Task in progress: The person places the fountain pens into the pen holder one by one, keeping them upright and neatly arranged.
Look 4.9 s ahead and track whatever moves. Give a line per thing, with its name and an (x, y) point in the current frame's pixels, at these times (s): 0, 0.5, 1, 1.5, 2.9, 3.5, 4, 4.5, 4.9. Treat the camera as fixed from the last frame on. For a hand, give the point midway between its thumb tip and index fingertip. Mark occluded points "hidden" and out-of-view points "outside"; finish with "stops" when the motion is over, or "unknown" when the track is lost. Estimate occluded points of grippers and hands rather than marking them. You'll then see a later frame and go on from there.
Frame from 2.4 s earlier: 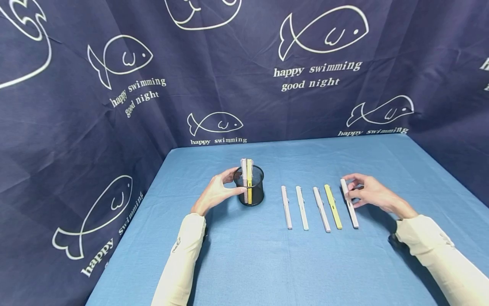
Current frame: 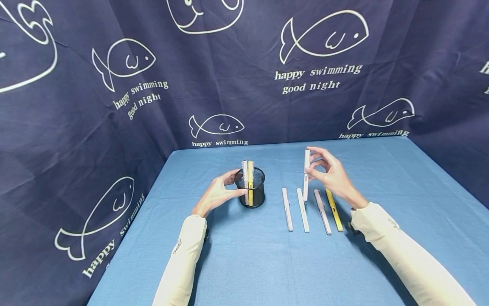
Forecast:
pale pink fountain pen: (306, 175) (297, 171) (286, 169) (277, 164) (264, 162) (255, 181) stops
right hand: (312, 159) (302, 155) (293, 152) (283, 148) (271, 146) (273, 151) (281, 153) (291, 156) (300, 159)

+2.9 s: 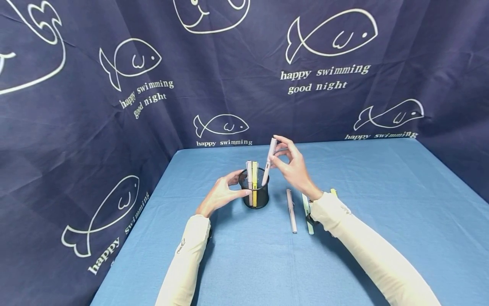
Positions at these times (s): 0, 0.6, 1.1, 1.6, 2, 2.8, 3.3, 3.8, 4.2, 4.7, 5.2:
pale pink fountain pen: (269, 162) (259, 182) stops
right hand: (277, 147) (278, 151) (286, 154) (296, 157) (305, 160) (321, 163) (329, 166) (335, 169) (339, 174) (342, 182) (345, 190)

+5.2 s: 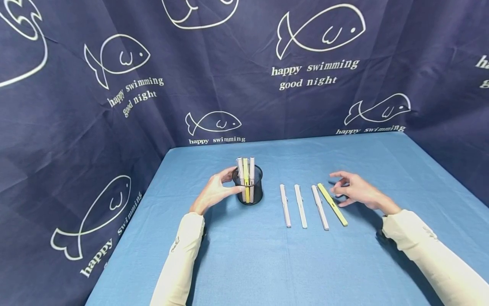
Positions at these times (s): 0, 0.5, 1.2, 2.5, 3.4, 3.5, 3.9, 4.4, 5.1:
yellow fountain pen: (332, 204) (332, 204) (332, 204) (333, 203) (317, 183) (315, 181) (307, 177) (296, 175) (285, 172)
right hand: (336, 184) (332, 187) (329, 190) (332, 187) (320, 167) (318, 166) (310, 161) (300, 159) (289, 156)

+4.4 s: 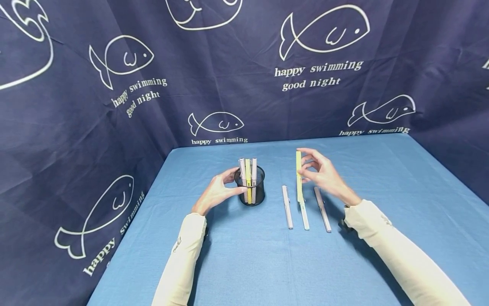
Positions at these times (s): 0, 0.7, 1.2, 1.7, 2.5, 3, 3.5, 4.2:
yellow fountain pen: (299, 176) (288, 173) (276, 167) (268, 161) (262, 158) (255, 182) stops
right hand: (303, 160) (291, 157) (282, 151) (274, 146) (269, 143) (271, 148) (283, 152) (297, 157)

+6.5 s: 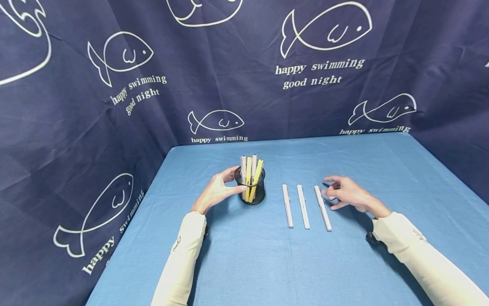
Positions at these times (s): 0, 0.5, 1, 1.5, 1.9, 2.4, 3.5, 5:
pale pink fountain pen: (323, 208) (323, 208) (323, 208) (323, 208) (323, 208) (322, 207) (317, 190) (288, 170)
right hand: (328, 188) (327, 190) (325, 190) (323, 191) (323, 192) (321, 193) (320, 173) (293, 152)

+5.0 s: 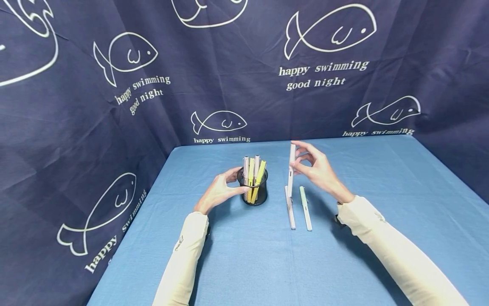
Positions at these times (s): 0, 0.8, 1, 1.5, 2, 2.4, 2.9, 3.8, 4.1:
pale pink fountain pen: (291, 171) (278, 163) (275, 162) (269, 157) (264, 158) (258, 165) (253, 179) stops
right hand: (296, 153) (283, 146) (281, 145) (275, 140) (270, 141) (266, 148) (281, 149) (297, 155) (301, 159)

